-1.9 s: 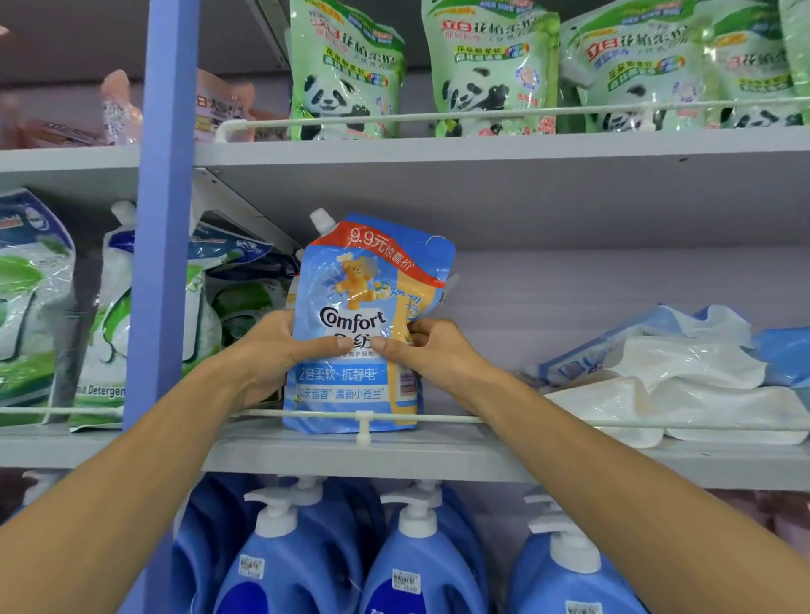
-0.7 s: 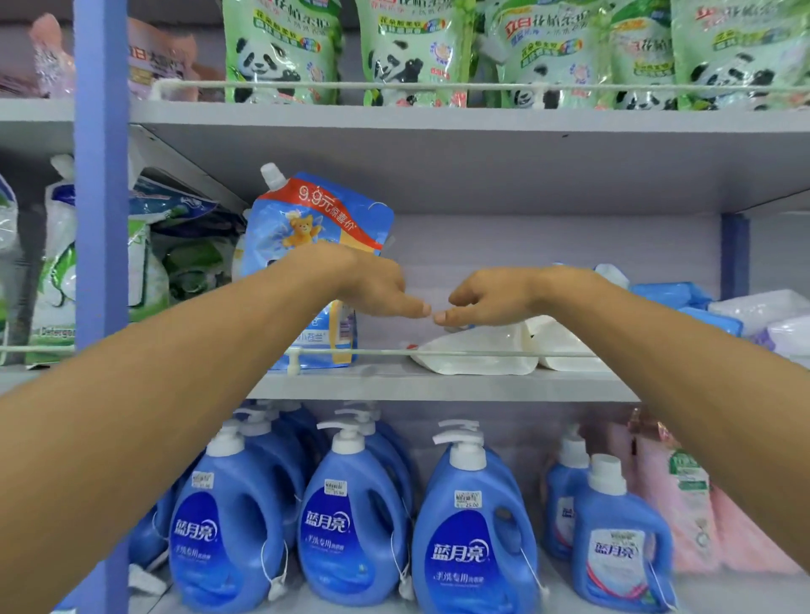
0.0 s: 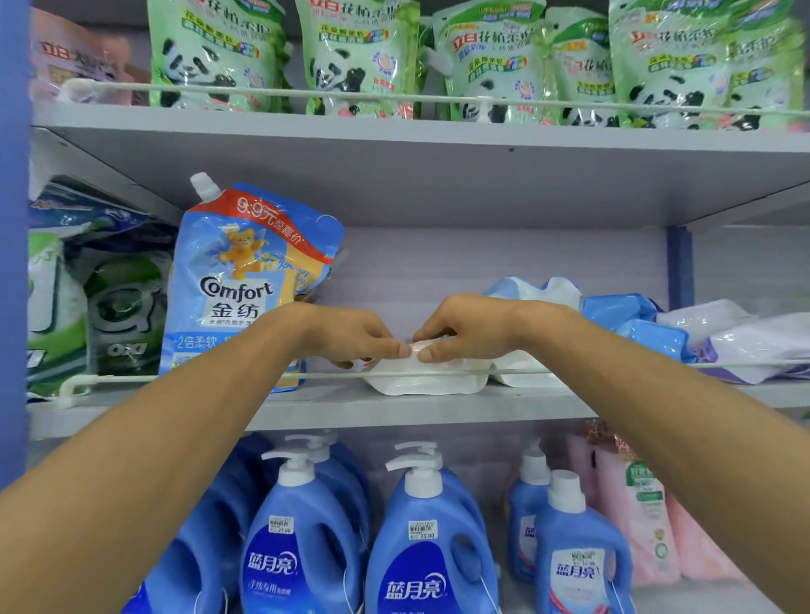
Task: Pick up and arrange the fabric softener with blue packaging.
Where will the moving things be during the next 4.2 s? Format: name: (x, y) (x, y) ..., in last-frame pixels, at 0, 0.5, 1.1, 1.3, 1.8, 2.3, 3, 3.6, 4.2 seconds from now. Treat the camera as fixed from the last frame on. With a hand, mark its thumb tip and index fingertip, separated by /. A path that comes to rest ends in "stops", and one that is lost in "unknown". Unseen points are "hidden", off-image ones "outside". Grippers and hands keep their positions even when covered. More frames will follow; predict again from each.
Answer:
white Comfort softener pouch: (428, 371) (399, 360) (401, 345) (397, 343) (394, 346) (386, 359) (374, 328) (386, 306) (400, 285)
left hand: (411, 347)/(379, 370) (386, 363)/(354, 367) (390, 327)/(334, 333) (383, 322)/(333, 339) (393, 309)/(345, 335) (398, 337)/(360, 348) (375, 294)/(373, 323) (362, 292)/(346, 279) (389, 297)/(392, 287)
right hand: (419, 354)/(428, 361) (389, 343)/(388, 346) (396, 314)/(440, 331) (404, 313)/(465, 335) (394, 306)/(443, 336) (391, 333)/(431, 342) (399, 286)/(413, 314) (392, 273)/(394, 300) (412, 283)/(418, 273)

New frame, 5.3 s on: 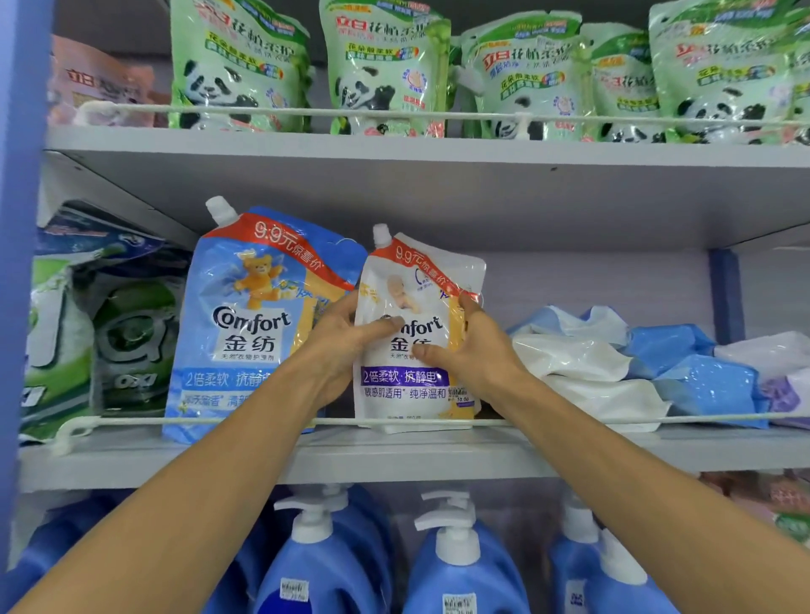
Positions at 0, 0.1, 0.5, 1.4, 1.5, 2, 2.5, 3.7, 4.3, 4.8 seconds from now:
left hand: (402, 332)/(398, 305) (405, 343)/(401, 315) (398, 341)/(396, 315) (397, 362)/(381, 334) (404, 369)/(382, 350) (397, 381)/(370, 351) (393, 370)/(380, 358) (495, 336)/(467, 339) (579, 327)/(540, 318) (561, 324)/(541, 316)
right hand: (410, 348)/(435, 309) (408, 348)/(433, 307) (444, 350)/(457, 331) (408, 368)/(420, 328) (410, 376)/(421, 337) (402, 378)/(419, 331) (406, 369)/(417, 342) (526, 306)/(550, 315) (598, 308)/(593, 304) (581, 317)/(584, 305)

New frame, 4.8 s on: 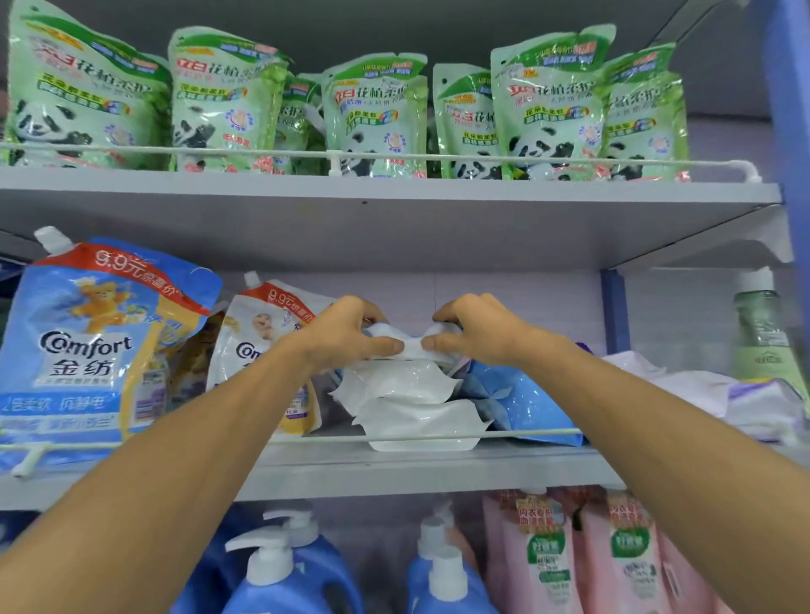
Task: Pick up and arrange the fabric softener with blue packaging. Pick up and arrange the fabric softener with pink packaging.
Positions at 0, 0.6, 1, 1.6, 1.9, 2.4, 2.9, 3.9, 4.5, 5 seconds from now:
blue Comfort softener pouch with yellow panel: (411, 344) (383, 371) (388, 381) (398, 400) (398, 404) (397, 418) (394, 386) (248, 345) (210, 344) (208, 347)
left hand: (398, 345)/(387, 338) (370, 328)/(353, 357) (386, 404)/(361, 390) (391, 363)/(383, 358) (378, 351)/(362, 381) (392, 404)/(368, 399) (391, 380)/(350, 345) (270, 396)/(279, 346) (226, 395)/(203, 333) (220, 389)/(179, 382)
right hand: (422, 338)/(440, 326) (408, 363)/(417, 336) (395, 340)/(427, 354) (400, 389)/(438, 394) (426, 352)/(484, 391) (423, 393)/(475, 413) (414, 374)/(433, 375) (283, 366)/(303, 333) (251, 366)/(271, 335) (258, 363)/(273, 344)

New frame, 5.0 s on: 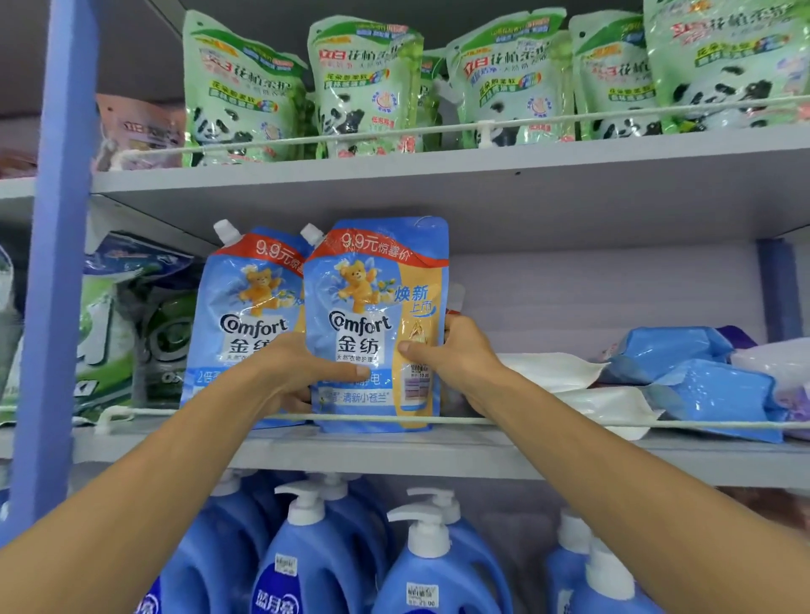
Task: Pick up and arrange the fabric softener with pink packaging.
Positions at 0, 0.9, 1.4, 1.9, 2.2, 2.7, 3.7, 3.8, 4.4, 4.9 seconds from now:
blue Comfort softener pouch with yellow panel: (376, 325) (408, 318) stops
white Comfort softener pouch with yellow panel: (547, 371) (547, 371) (514, 373) (520, 375) (530, 382) (542, 417) (542, 413) (532, 402) (552, 305) (544, 320)
left hand: (377, 367)/(325, 362) (536, 377)/(501, 359) (530, 374)/(501, 372) (543, 376)/(512, 386) (563, 383)/(515, 393) (586, 382)/(542, 407) (576, 414)/(520, 403) (572, 403)/(509, 387) (559, 325)/(513, 247) (532, 323)/(507, 325)
right hand: (401, 343)/(410, 326) (536, 372)/(536, 341) (541, 373)/(556, 377) (554, 362)/(598, 379) (572, 366)/(624, 381) (575, 388)/(607, 409) (556, 399)/(593, 392) (553, 385)/(586, 378) (590, 290)/(577, 295) (558, 330)/(560, 316)

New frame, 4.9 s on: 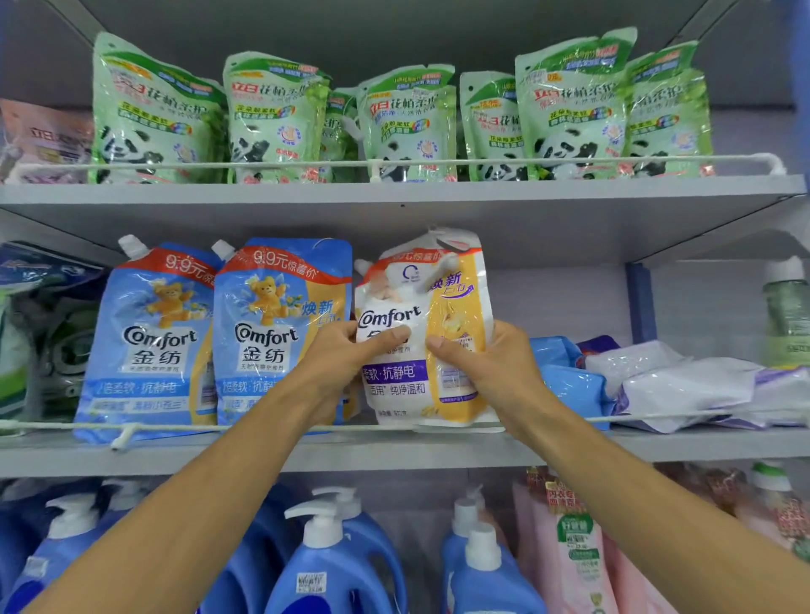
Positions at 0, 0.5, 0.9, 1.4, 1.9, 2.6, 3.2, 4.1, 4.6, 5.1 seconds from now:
white Comfort softener pouch with yellow panel: (424, 332) (384, 316) (301, 317) (299, 342) (296, 338) (288, 338) (295, 333) stops
white Comfort softener pouch with bent top: (463, 411) (463, 411) (463, 411) (463, 411) (463, 411) (463, 411) (463, 411) (461, 410) (458, 385) (450, 407)
left hand: (409, 334)/(398, 336) (361, 329)/(347, 292) (280, 304)/(271, 273) (290, 324)/(274, 306) (278, 374)/(276, 354) (265, 377)/(260, 365) (430, 389)/(397, 392) (446, 402)/(427, 422) (440, 368)/(408, 389) (441, 403)/(433, 413)
right hand: (431, 340)/(435, 328) (396, 336)/(402, 318) (315, 318)/(323, 315) (318, 342)/(329, 334) (312, 366)/(318, 347) (302, 370)/(312, 358) (418, 393)/(430, 379) (458, 405)/(471, 407) (451, 366)/(480, 381) (444, 389)/(464, 399)

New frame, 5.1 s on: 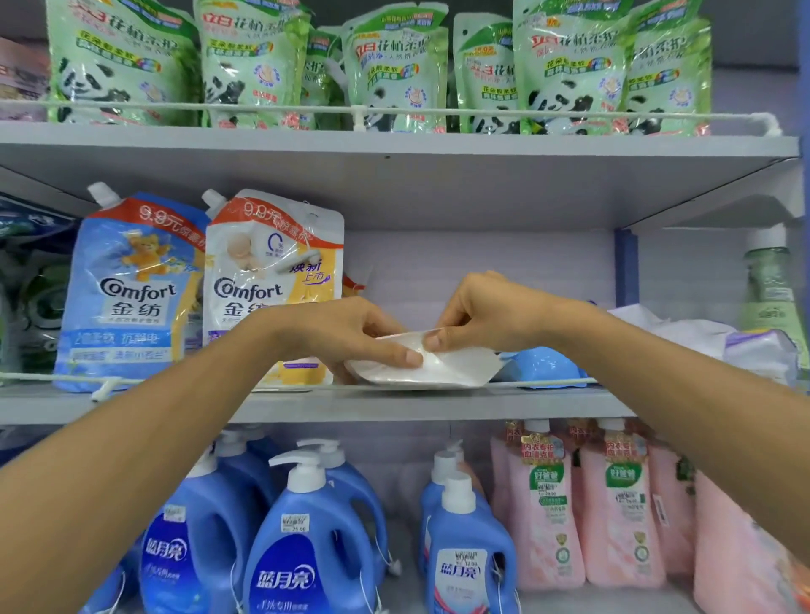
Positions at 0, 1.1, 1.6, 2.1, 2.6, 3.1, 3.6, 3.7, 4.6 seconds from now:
white Comfort softener pouch with bent top: (427, 361) (430, 398) (420, 360) (390, 305) (416, 301) (428, 281) (427, 289) (427, 304) (421, 304)
left hand: (420, 359)/(413, 369) (433, 378)/(386, 368) (428, 347)/(411, 347) (392, 276)/(392, 284) (423, 293)/(418, 293) (426, 321)/(417, 279) (411, 297)/(408, 284) (415, 314)/(406, 297) (414, 304)/(401, 283)
right hand: (424, 346)/(444, 356) (434, 379)/(469, 389) (445, 334)/(477, 366) (423, 272)/(419, 262) (451, 286)/(460, 254) (452, 298)/(445, 304) (440, 307)/(446, 303) (438, 316)/(443, 310) (428, 327)/(441, 308)

